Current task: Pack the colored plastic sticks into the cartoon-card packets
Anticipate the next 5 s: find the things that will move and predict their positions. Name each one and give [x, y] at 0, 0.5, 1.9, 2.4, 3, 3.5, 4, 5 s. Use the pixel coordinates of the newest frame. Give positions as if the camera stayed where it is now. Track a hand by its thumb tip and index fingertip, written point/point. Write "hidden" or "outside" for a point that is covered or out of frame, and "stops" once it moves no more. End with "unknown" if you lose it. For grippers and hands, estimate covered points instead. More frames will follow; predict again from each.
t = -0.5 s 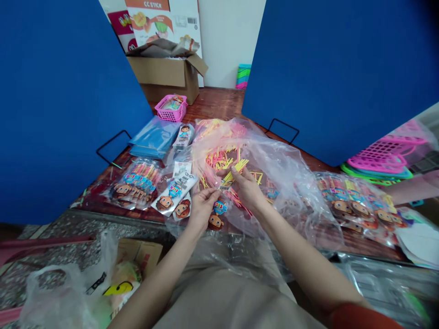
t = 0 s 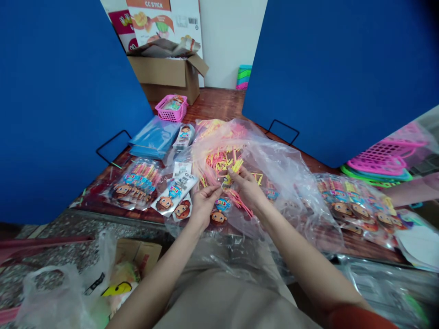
cartoon-card packet: [222, 204] [223, 203] [218, 207] [219, 209] [223, 195] [219, 197] [213, 197] [211, 201]
bunch of yellow plastic sticks: [233, 172] [227, 184] [220, 195] [222, 198] [225, 188] [219, 190] [214, 189] [214, 192]
left hand: [225, 190]/[222, 188] [223, 189]/[221, 187] [218, 190]/[219, 190] [222, 190]/[222, 190] [229, 199]/[225, 198] [225, 199]/[222, 197] [218, 199]/[215, 198] [219, 201]/[215, 198]
right hand: [231, 169]/[229, 170] [232, 167]/[227, 167] [224, 186]/[222, 180] [223, 190]/[225, 191] [222, 192]/[226, 171] [219, 190]/[227, 192] [214, 189]/[225, 192] [220, 182]/[224, 190]

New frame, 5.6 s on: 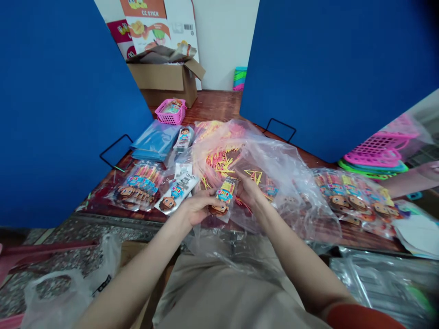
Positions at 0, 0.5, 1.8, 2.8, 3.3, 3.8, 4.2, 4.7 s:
cartoon-card packet: [224, 196] [230, 198] [220, 208] [207, 211] [125, 191] [113, 185] stops
cartoon-card packet: [177, 192] [177, 192] [177, 192] [177, 192] [177, 192] [177, 192] [177, 192] [185, 187]
bunch of yellow plastic sticks: [227, 188] [232, 192] [225, 198] [166, 186] [135, 180] hidden hidden hidden
left hand: [228, 206]/[229, 196] [233, 212]/[234, 203] [228, 204]/[229, 202] [222, 203]/[223, 197] [149, 185]/[147, 183] [133, 181]/[122, 181] [135, 168]/[136, 168] [182, 175]/[178, 163]
right hand: [234, 171]/[230, 175] [238, 174]/[234, 174] [227, 181]/[231, 182] [217, 191]/[219, 194] [212, 191]/[211, 185] [193, 181]/[195, 180] [187, 180]/[194, 178] [197, 169]/[196, 167]

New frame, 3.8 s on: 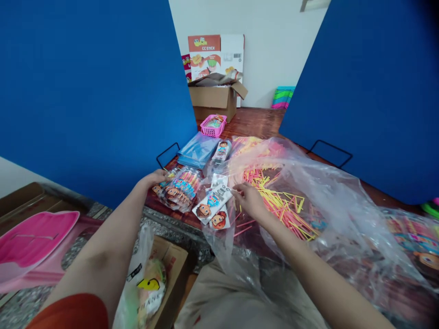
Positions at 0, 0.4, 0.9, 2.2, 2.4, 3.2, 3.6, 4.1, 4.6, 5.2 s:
cartoon-card packet: [213, 201] [213, 201] [222, 196] [242, 224] [242, 224] [244, 229] [246, 226] [253, 227] [257, 228] [261, 234]
bunch of yellow plastic sticks: hidden hidden hidden hidden hidden hidden [287, 184] [285, 189] [293, 188] [297, 184]
left hand: [178, 181]/[170, 180] [184, 171]/[183, 171] [222, 183]/[219, 172] [247, 204]/[245, 210] [245, 204]/[241, 211] [251, 209]/[245, 211] [251, 205]/[247, 207] [259, 208]/[255, 210] [263, 210]/[259, 211] [271, 214]/[266, 216]
right hand: [232, 192]/[232, 191] [223, 189]/[229, 189] [236, 180]/[234, 178] [272, 190]/[264, 195] [278, 191]/[280, 197] [269, 200]/[268, 201] [280, 188]/[284, 195] [279, 188]/[286, 197] [289, 185]/[289, 183] [296, 179]/[292, 183]

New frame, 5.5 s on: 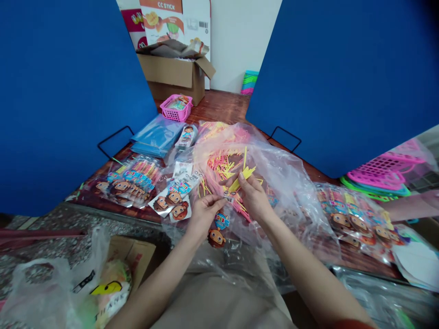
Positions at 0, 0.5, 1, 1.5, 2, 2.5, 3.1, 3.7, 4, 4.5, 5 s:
cartoon-card packet: [221, 221] [221, 222] [223, 218] [222, 218] [223, 217] [223, 217] [222, 208] [206, 205] [196, 208] [200, 210] [204, 212]
bunch of yellow plastic sticks: [242, 178] [242, 179] [238, 182] [228, 203] [227, 206] [227, 204] [225, 199] [211, 194] [202, 198] [207, 198] [210, 201]
left hand: [228, 200]/[225, 202] [229, 200]/[226, 201] [228, 198]/[226, 196] [228, 196]/[225, 195] [228, 196]/[225, 195] [227, 192]/[227, 192] [233, 210]/[226, 207] [214, 202]/[212, 205] [206, 204]/[203, 210] [209, 205]/[205, 210] [211, 207]/[207, 213]
right hand: [241, 175]/[235, 184] [242, 177]/[233, 184] [237, 179]/[233, 177] [239, 182]/[228, 182] [230, 194]/[229, 196] [228, 194]/[232, 197] [224, 201]/[228, 178] [210, 197]/[217, 178] [207, 194]/[210, 180] [210, 193]/[216, 184] [212, 194]/[215, 187]

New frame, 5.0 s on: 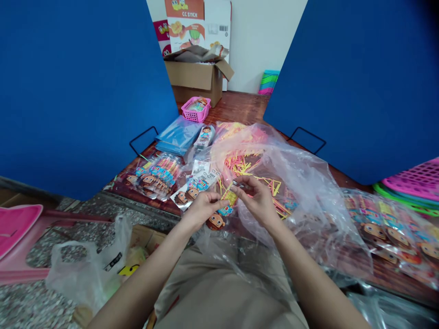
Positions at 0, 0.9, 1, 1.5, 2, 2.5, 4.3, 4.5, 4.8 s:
cartoon-card packet: [224, 207] [162, 176] [135, 167] [139, 169] [143, 170] stops
cartoon-card packet: [201, 185] [201, 185] [201, 185] [201, 185] [198, 184] [214, 193] [227, 209] stops
bunch of yellow plastic sticks: [230, 196] [166, 166] [139, 157] hidden hidden hidden hidden hidden hidden
left hand: [231, 202]/[226, 209] [167, 173]/[161, 177] [146, 163]/[136, 167] [155, 158]/[152, 158] [197, 180]/[190, 178] [213, 189]/[206, 189] [230, 197]/[225, 198] stops
right hand: [233, 190]/[235, 183] [239, 190]/[238, 184] [237, 193]/[236, 189] [236, 192]/[234, 191] [241, 191]/[238, 191] [235, 183]/[232, 185] [245, 188]/[242, 186] [249, 187]/[248, 187] [252, 179]/[256, 184]

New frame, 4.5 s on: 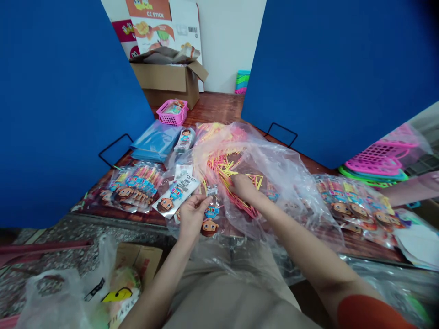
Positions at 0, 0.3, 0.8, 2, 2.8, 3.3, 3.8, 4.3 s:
cartoon-card packet: [211, 211] [212, 210] [216, 209] [225, 214] [230, 213] [230, 207] stops
bunch of yellow plastic sticks: hidden [236, 171] [241, 172] [253, 162] [253, 166] [243, 173] [233, 194] [232, 195]
left hand: [213, 198]/[208, 200] [214, 197]/[211, 199] [220, 194]/[216, 197] [233, 199]/[228, 200] [239, 198]/[235, 198] [235, 193]/[231, 190] [233, 193]/[229, 190] [230, 189]/[229, 190]
right hand: [233, 186]/[232, 187] [234, 178]/[239, 183] [235, 177]/[238, 180] [249, 161]/[247, 161] [247, 166]/[243, 167] [248, 165]/[239, 168] [266, 156]/[255, 156] [235, 185]/[233, 177]

